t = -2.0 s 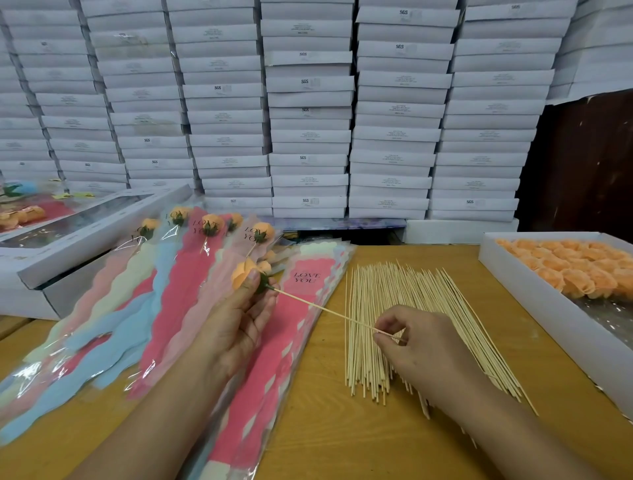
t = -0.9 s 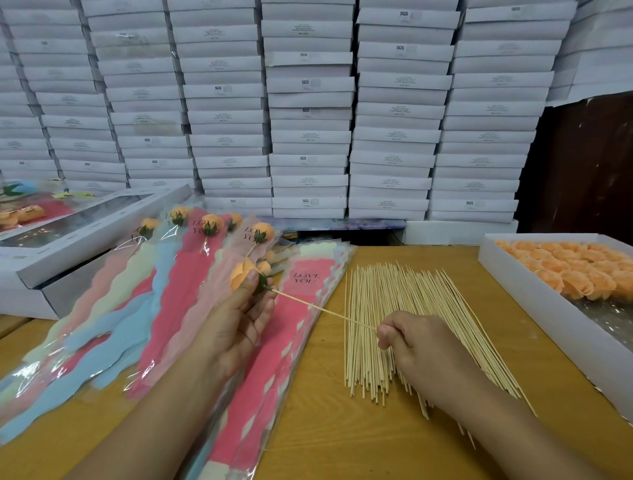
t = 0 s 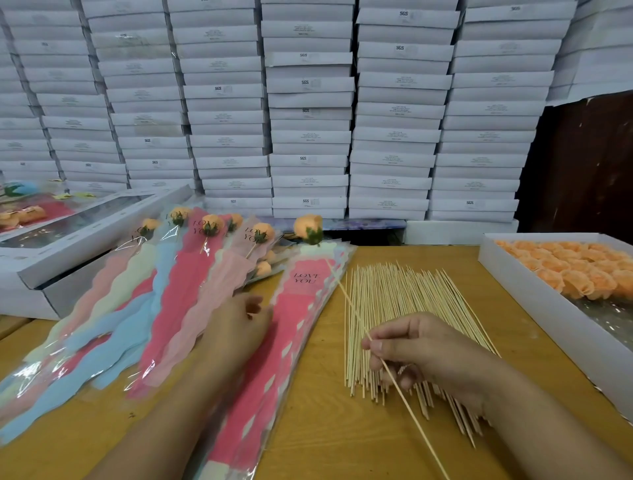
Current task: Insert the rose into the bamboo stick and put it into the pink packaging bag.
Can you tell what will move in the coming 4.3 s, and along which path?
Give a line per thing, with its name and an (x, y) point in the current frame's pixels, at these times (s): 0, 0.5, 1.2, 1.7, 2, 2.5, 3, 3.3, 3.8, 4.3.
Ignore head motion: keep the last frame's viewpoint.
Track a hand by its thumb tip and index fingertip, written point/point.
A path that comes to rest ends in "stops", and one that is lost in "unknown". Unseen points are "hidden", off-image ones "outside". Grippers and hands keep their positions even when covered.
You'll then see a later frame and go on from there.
orange rose head: (309, 229) (342, 211) (344, 212) (344, 213) (343, 212) (341, 213) (328, 231) (328, 244) (336, 231) (330, 224)
bamboo stick: (372, 341) (382, 326) (382, 325) (382, 324) (382, 325) (381, 324) (364, 339) (366, 340) (373, 335) (370, 335)
pink LOVE YOU packaging bag: (271, 353) (267, 358) (256, 352) (251, 352) (253, 350) (259, 350) (337, 378) (341, 385) (335, 398) (333, 401)
left hand: (271, 300)/(268, 304) (288, 322)/(258, 314) (267, 320)/(254, 308) (259, 322)/(252, 322) (260, 321)/(252, 324) (261, 319)/(254, 326) (327, 348)/(322, 347) (338, 349)/(331, 356) (340, 354)/(323, 366) (343, 354)/(339, 364)
right hand: (365, 348)/(358, 348) (372, 325)/(365, 318) (373, 324)/(367, 322) (374, 324)/(367, 323) (372, 322)/(366, 316) (372, 324)/(364, 315) (356, 347)/(345, 342) (357, 349)/(350, 347) (365, 342)/(354, 336) (362, 341)/(352, 340)

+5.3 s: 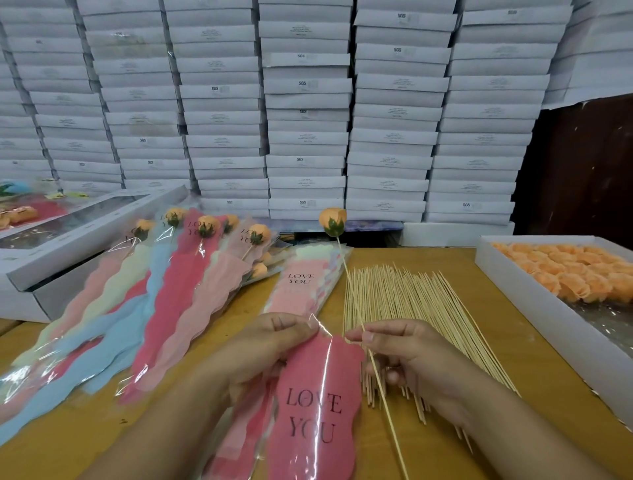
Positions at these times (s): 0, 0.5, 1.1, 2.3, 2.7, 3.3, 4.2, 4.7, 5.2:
orange rose head: (333, 221) (339, 220) (356, 202) (395, 154) (476, 114) (421, 117) (455, 132) (427, 151) (471, 135)
bamboo stick: (363, 332) (364, 332) (374, 323) (375, 274) (417, 239) (386, 259) (398, 261) (375, 277) (398, 258)
pink LOVE YOU packaging bag: (315, 411) (311, 410) (297, 414) (295, 417) (295, 417) (292, 418) (290, 416) (305, 416) (302, 412)
left hand: (322, 323)/(330, 342) (326, 330)/(331, 340) (335, 354)/(330, 338) (341, 363)/(340, 343) (341, 368)/(334, 347) (340, 367)/(335, 348) (336, 355)/(332, 343) (336, 347)/(338, 337) (334, 356)/(331, 339)
right hand: (358, 342)/(347, 339) (357, 342)/(350, 339) (367, 327)/(359, 321) (369, 275)/(364, 268) (408, 239)/(405, 233) (381, 265)/(375, 258) (391, 267)/(387, 258) (368, 284)/(366, 273) (387, 268)/(385, 257)

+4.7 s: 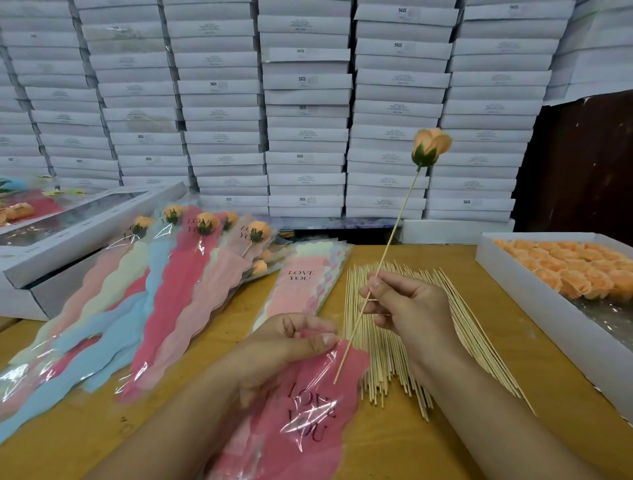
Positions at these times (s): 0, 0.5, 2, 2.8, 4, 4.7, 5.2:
orange rose head: (430, 146) (475, 129) (472, 77) (468, 72) (469, 81) (380, 130) (409, 161)
bamboo stick: (377, 274) (400, 255) (406, 239) (405, 238) (384, 217) (338, 260) (349, 270)
left hand: (338, 345)/(339, 334) (336, 354)/(333, 337) (333, 352)/(331, 332) (332, 349)/(329, 330) (339, 358)/(337, 331) (336, 329)/(347, 338) (332, 320)/(340, 337)
right hand: (370, 280)/(368, 270) (389, 265)/(387, 254) (398, 249)/(394, 241) (394, 255)/(391, 246) (373, 225)/(370, 218) (327, 276)/(324, 273) (332, 300)/(325, 307)

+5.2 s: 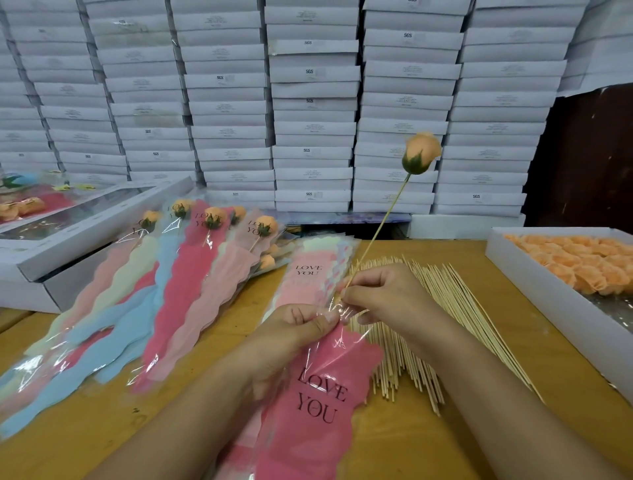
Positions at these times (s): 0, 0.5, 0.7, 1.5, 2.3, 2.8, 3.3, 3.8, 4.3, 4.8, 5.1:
orange rose head: (421, 152) (437, 143) (446, 138) (530, 95) (422, 142) (400, 172) (380, 193) (392, 204) (360, 234) (372, 242) (350, 259)
bamboo stick: (359, 264) (375, 257) (381, 253) (434, 222) (363, 271) (350, 286) (338, 312) (344, 323) (317, 350) (325, 362) (315, 369)
pink LOVE YOU packaging bag: (315, 406) (317, 404) (316, 404) (301, 403) (318, 401) (306, 404) (309, 406) (315, 410) (313, 401) (318, 408) (314, 401)
left hand: (343, 314)/(350, 331) (336, 314)/(345, 322) (325, 311)/(346, 322) (341, 335)/(332, 312) (331, 314)/(336, 315) (344, 333)/(338, 310) (343, 331)/(339, 316) (352, 340)/(345, 317) (337, 321)/(339, 306) (344, 335)/(341, 312) (333, 323)/(332, 305)
right hand: (342, 294)/(335, 301) (362, 283)/(354, 291) (367, 278)/(357, 280) (418, 240)/(407, 233) (353, 286)/(348, 293) (336, 294)/(332, 303) (333, 297)/(331, 311) (362, 270)/(355, 252) (334, 290)/(320, 289) (355, 270)/(350, 250) (341, 283)/(329, 270)

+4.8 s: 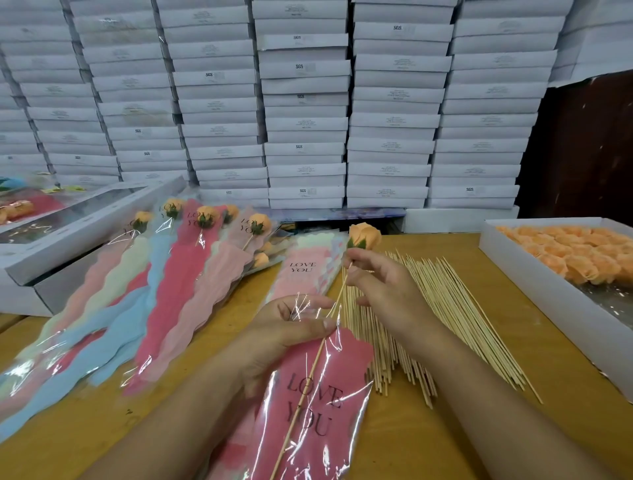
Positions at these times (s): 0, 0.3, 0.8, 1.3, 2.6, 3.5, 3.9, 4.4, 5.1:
orange rose head: (363, 238) (341, 255) (339, 272) (334, 291) (310, 335) (287, 338) (296, 309) (372, 244) (358, 180)
bamboo stick: (318, 358) (308, 366) (308, 376) (304, 388) (278, 407) (285, 411) (303, 376) (354, 280) hidden
pink LOVE YOU packaging bag: (311, 404) (307, 397) (309, 398) (309, 401) (292, 402) (291, 400) (311, 387) (335, 346) (299, 307)
left hand: (336, 331)/(334, 308) (325, 319)/(325, 301) (329, 325)/(327, 305) (333, 331)/(330, 297) (324, 310)/(325, 302) (282, 277)/(288, 273) (280, 268)/(292, 268) (343, 344)/(347, 345) (304, 301)/(304, 308)
right hand: (347, 266)/(341, 245) (333, 279)/(320, 267) (371, 252)/(369, 252) (342, 280)/(333, 271) (319, 299)/(310, 284) (305, 305)/(312, 288) (296, 355)/(293, 332) (352, 274)/(351, 271) (361, 264)/(354, 269)

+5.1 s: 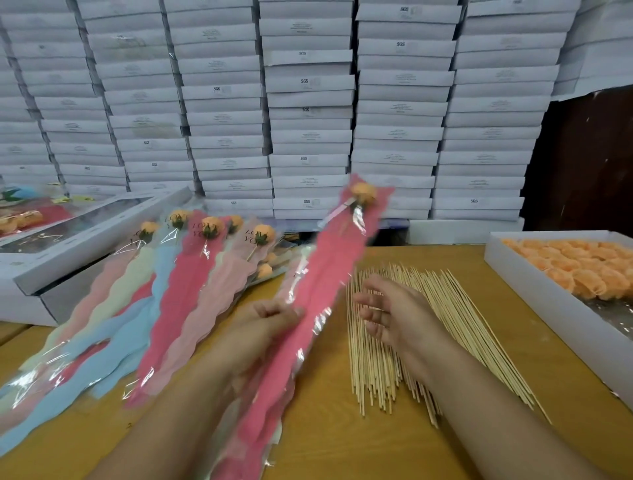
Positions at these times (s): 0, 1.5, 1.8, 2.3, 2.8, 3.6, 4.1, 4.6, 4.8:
orange rose head: (362, 195) (132, 236) stops
pink LOVE YOU packaging bag: (302, 322) (158, 295) stops
orange rose head: hidden hidden hidden hidden (563, 258) (314, 315) (298, 301) (284, 295) (267, 283)
bamboo stick: hidden hidden hidden hidden hidden hidden hidden (412, 315) (399, 299)
left hand: (307, 314)/(307, 322) (306, 332)/(305, 305) (310, 340)/(306, 307) (310, 340)/(307, 309) (311, 341)/(307, 309) (325, 327)/(320, 334) (315, 311)/(310, 319) (302, 308)/(299, 309) (281, 290)/(288, 297)
right hand: (364, 277)/(357, 282) (362, 301)/(354, 287) (418, 257)/(408, 241) (562, 293)/(554, 287) (551, 260)/(576, 274) (358, 306)/(352, 302) (400, 326)/(402, 318) (416, 311)/(411, 322) (405, 305)/(393, 296)

